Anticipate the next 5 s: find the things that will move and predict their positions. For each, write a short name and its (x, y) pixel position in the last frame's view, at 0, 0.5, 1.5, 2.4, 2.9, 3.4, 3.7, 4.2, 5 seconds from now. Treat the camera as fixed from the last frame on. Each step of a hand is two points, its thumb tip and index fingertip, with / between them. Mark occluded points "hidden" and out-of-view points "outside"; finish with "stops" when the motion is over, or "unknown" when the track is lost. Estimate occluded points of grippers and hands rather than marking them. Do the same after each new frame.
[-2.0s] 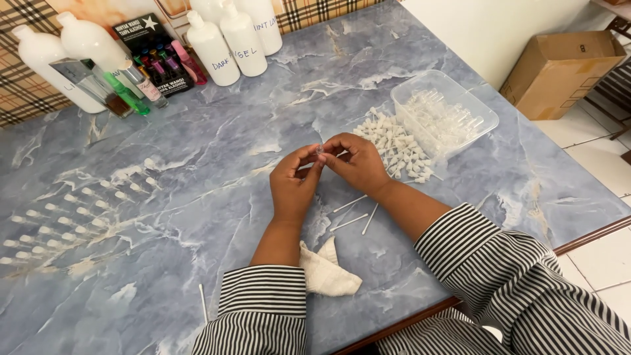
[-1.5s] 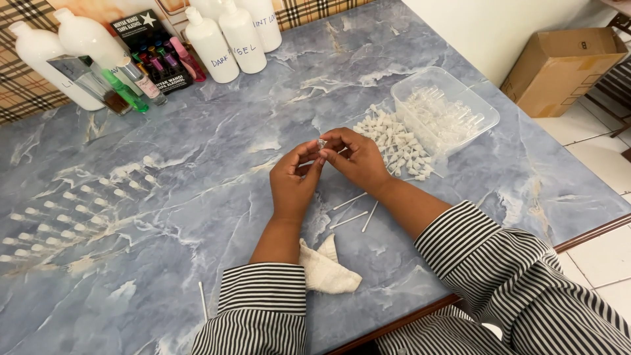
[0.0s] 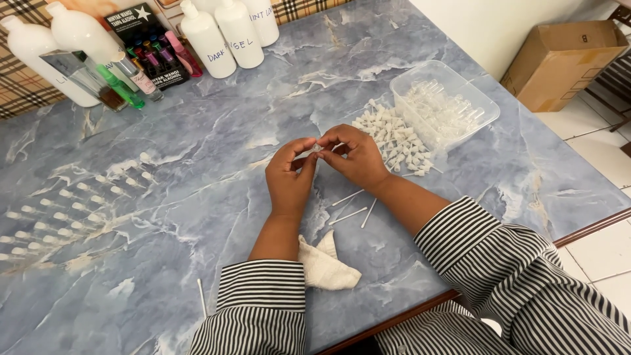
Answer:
left hand: (318, 151)/(313, 142) (317, 152)/(308, 132) (324, 156)/(315, 140) (321, 153)/(311, 130) (318, 151)/(307, 129) (317, 148)/(305, 128) (321, 151)/(309, 132) (321, 149)/(302, 127) (328, 153)/(320, 136)
right hand: (318, 151)/(320, 141) (320, 144)/(319, 139) (336, 152)/(332, 145) (328, 148)/(327, 142) (329, 150)/(328, 144) (329, 145)/(327, 140) (329, 145)/(326, 137) (329, 151)/(326, 141) (326, 148)/(325, 134)

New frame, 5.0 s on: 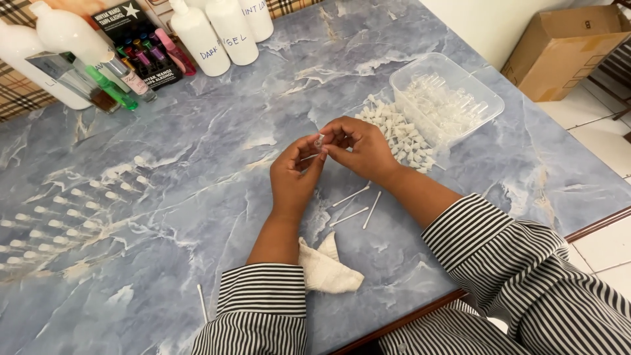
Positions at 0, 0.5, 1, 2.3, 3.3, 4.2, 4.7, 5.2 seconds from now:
small clear vial: (320, 140) (314, 146) (313, 146) (315, 149) (317, 144) (301, 142) (300, 138) (314, 139)
white cloth: (328, 269) (328, 269) (328, 269) (328, 269) (328, 269) (325, 272) (319, 198) (337, 141)
left hand: (327, 153)/(318, 136) (321, 153)/(313, 138) (320, 154)/(310, 136) (321, 154)/(310, 136) (319, 151)/(313, 136) (301, 145)/(293, 131) (302, 144)/(293, 132) (319, 149)/(309, 134)
right hand: (324, 148)/(323, 134) (321, 150)/(322, 142) (322, 149)/(320, 143) (318, 147)/(313, 142) (323, 147)/(320, 144) (322, 267)/(319, 251) (323, 186)/(321, 183) (342, 135)/(349, 96)

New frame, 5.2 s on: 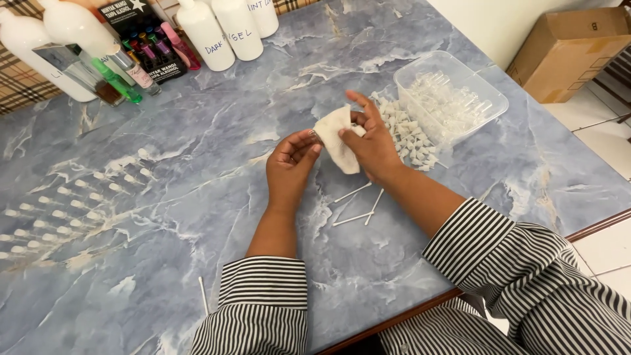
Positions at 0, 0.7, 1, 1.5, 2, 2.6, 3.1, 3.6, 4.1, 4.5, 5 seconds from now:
white cloth: (337, 138) (330, 162) (329, 163) (329, 164) (330, 162) (333, 158) (329, 162) stops
right hand: (342, 133)/(350, 94) (324, 144)/(324, 134) (325, 148)/(325, 137) (323, 147)/(325, 139) (324, 145)/(325, 137) (327, 141)/(328, 134) (323, 146)/(324, 136) stops

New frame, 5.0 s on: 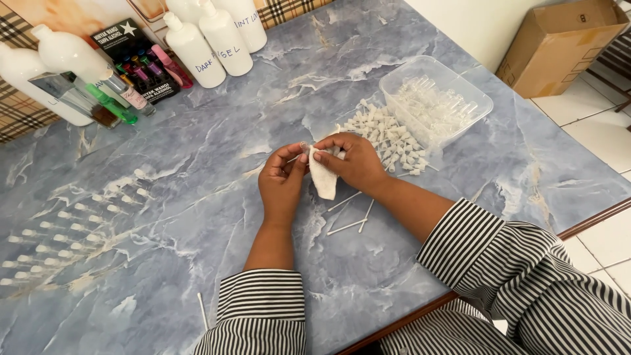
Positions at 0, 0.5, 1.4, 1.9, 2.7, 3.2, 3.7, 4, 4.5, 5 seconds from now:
small clear vial: (305, 150) (306, 152) (303, 148) (298, 151) (306, 150) (305, 151) (304, 151) (304, 151) (304, 149) (291, 149)
white cloth: (323, 173) (324, 171) (324, 173) (322, 172) (323, 169) (322, 163) (318, 169) (322, 172) (325, 170) (315, 242)
left hand: (304, 155)/(300, 146) (307, 157)/(303, 146) (307, 157)/(302, 143) (303, 156)/(297, 144) (310, 158)/(306, 141) (308, 158)/(302, 140) (305, 156)/(300, 144) (308, 157)/(299, 140) (304, 153)/(296, 136) (288, 152)/(279, 139)
right hand: (315, 157)/(316, 147) (316, 154)/(317, 145) (314, 155)/(315, 146) (316, 152)/(315, 145) (315, 153)/(315, 141) (312, 153)/(311, 143) (313, 156)/(311, 145) (315, 154)/(315, 145) (320, 150)/(318, 142) (305, 239)/(303, 230)

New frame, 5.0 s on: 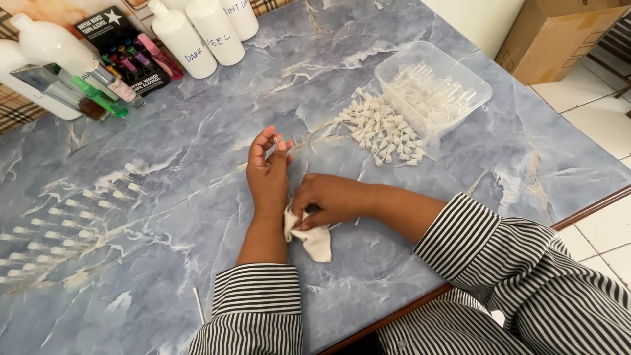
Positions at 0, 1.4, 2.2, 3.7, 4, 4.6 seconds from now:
small clear vial: (284, 141) (301, 143) (301, 154) stops
white cotton swab: hidden (320, 139) (315, 149) (311, 152) stops
left hand: (280, 143)/(271, 130) (302, 151)/(299, 139) (307, 156)/(305, 138) stops
right hand: (299, 232)/(298, 223) (335, 137)/(341, 137) (324, 145)/(333, 144) (325, 149)/(332, 149) stops

